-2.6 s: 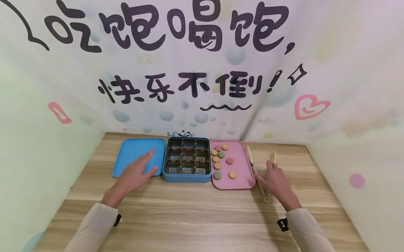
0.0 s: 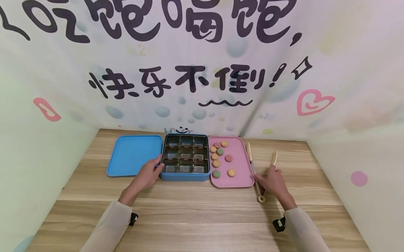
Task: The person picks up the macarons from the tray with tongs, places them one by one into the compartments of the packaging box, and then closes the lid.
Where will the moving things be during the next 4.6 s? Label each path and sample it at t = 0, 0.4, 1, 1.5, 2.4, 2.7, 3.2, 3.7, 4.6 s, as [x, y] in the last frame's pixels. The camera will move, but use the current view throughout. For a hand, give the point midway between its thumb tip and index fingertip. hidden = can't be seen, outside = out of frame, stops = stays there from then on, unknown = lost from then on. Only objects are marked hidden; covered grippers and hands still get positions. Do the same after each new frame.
cream-tipped tongs: [261, 172] [265, 169] [269, 160] [254, 156] [237, 153] [238, 152] [228, 147] [207, 145] [190, 150]
blue square lid: [135, 155] [135, 155] [135, 155] [133, 153] [127, 149] stops
yellow macaron: [224, 143] [224, 143] [224, 143] [224, 143] [224, 143] [224, 143] [213, 135] [192, 135] [173, 146]
right hand: [262, 172] [265, 173] [270, 168] [259, 168] [246, 164] [246, 163] [234, 154] [214, 153] [198, 155]

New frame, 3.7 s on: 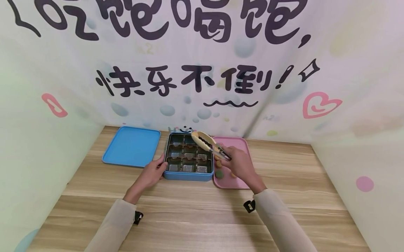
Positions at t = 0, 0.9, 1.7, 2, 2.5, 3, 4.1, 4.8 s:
cream-tipped tongs: [211, 146] [195, 150] [212, 145] [228, 147] [235, 152] [237, 151] [232, 146] [216, 148]
yellow macaron: [196, 134] [177, 145] stops
pink macaron: [220, 145] [220, 145] [220, 145] [220, 145] [220, 145] [222, 144] [218, 135] [201, 136]
right hand: [218, 153] [202, 155] [218, 153] [230, 157] [241, 163] [242, 158] [236, 156] [220, 156]

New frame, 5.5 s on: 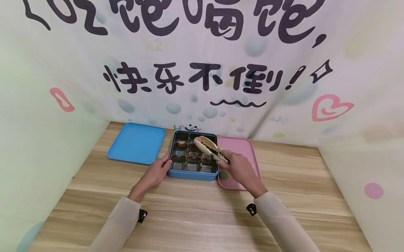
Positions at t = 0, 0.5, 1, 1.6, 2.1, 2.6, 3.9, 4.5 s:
cream-tipped tongs: [212, 150] [211, 151] [217, 150] [237, 153] [246, 161] [244, 159] [226, 149] [228, 149]
green macaron: [228, 153] [228, 153] [228, 153] [228, 153] [228, 153] [229, 150] [211, 139] [208, 144]
right hand: [217, 159] [218, 160] [222, 160] [242, 163] [252, 168] [251, 167] [232, 159] [233, 158]

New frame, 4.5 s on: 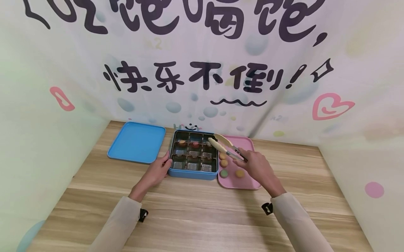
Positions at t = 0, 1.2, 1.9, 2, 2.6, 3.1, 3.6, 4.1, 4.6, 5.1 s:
cream-tipped tongs: [228, 148] [238, 155] [239, 153] [240, 152] [232, 157] [229, 160] [229, 160] [228, 160] [229, 160] [242, 160]
yellow macaron: hidden [222, 148] [225, 142] [225, 141] [214, 145] [211, 148] [210, 149] [210, 149] [209, 155] [209, 155]
right hand: [234, 158] [246, 165] [244, 161] [243, 160] [238, 163] [234, 165] [234, 165] [234, 165] [235, 165] [246, 167]

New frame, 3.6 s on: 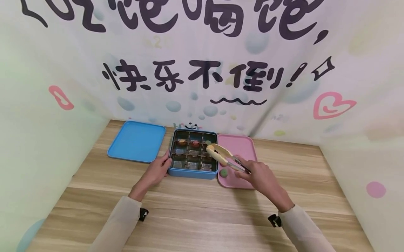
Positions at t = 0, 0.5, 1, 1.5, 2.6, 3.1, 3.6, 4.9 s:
cream-tipped tongs: [229, 159] [228, 159] [228, 159] [242, 159] [241, 160] [239, 159] [240, 159] [213, 154]
yellow macaron: [222, 155] [222, 155] [222, 155] [222, 155] [224, 153] [223, 152] [224, 150] [196, 143]
right hand: [234, 164] [234, 164] [235, 165] [246, 166] [249, 172] [247, 171] [246, 170] [218, 163]

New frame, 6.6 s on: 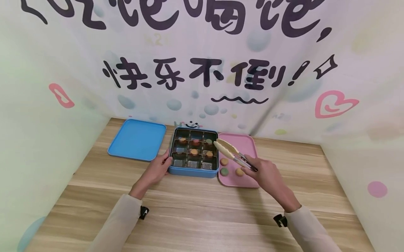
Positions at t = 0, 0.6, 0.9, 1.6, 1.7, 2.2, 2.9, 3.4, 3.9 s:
cream-tipped tongs: [236, 156] [243, 168] [244, 168] [243, 168] [243, 168] [243, 157] [220, 157] [203, 158] [199, 158]
yellow macaron: [223, 162] [223, 162] [223, 161] [225, 159] [225, 158] [226, 144] [202, 145] [185, 146] [183, 148]
right hand: [242, 162] [250, 175] [252, 173] [250, 176] [250, 175] [249, 164] [226, 167] [211, 165] [208, 165]

